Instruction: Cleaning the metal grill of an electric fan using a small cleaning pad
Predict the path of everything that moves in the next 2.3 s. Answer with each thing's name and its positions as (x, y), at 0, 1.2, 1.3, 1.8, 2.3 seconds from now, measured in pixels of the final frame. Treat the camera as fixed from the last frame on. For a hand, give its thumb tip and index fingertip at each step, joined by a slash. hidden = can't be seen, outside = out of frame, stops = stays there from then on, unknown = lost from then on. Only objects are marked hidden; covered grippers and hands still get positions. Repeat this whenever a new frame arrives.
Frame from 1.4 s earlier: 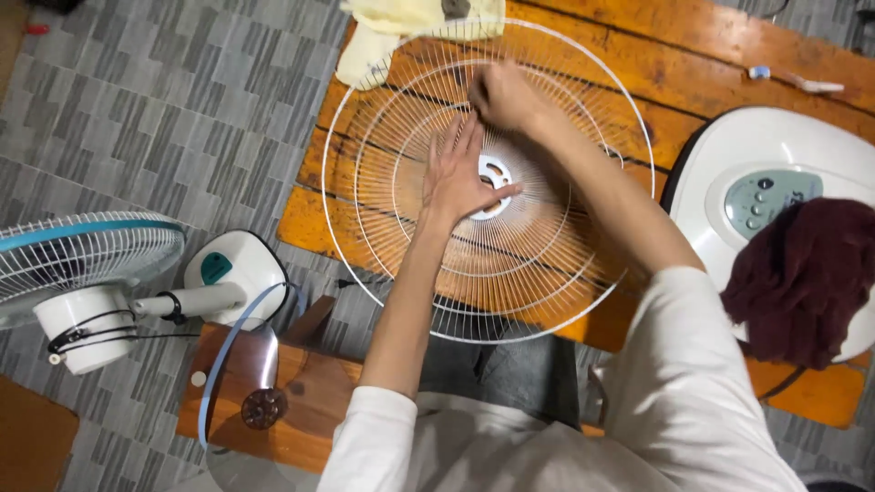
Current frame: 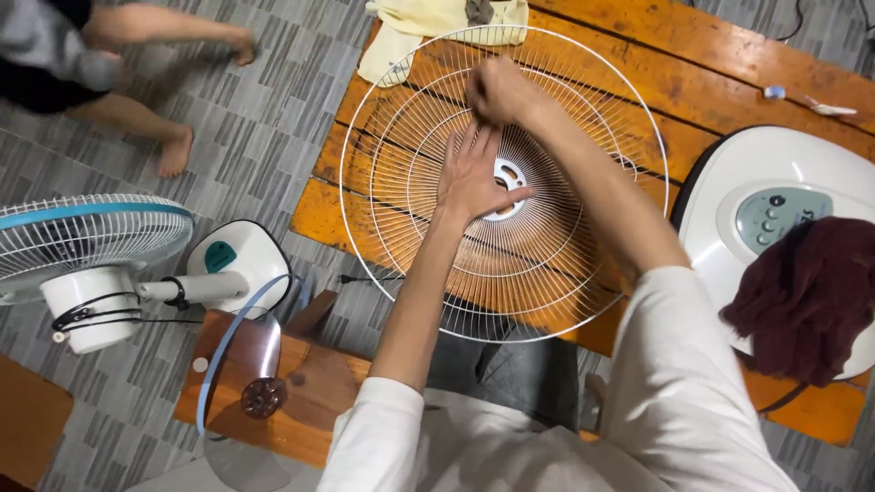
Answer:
small gray cleaning pad: (476, 90) (531, 119) (499, 130) (468, 113) (459, 115)
left hand: (540, 196)/(500, 119) (496, 144)/(496, 132) (495, 125)/(495, 117) (472, 124)/(468, 108) (452, 115)/(457, 112)
right hand: (486, 89)/(486, 108) (541, 123)/(531, 115) (516, 172)/(510, 160) (481, 257)/(515, 196) (480, 277)/(512, 196)

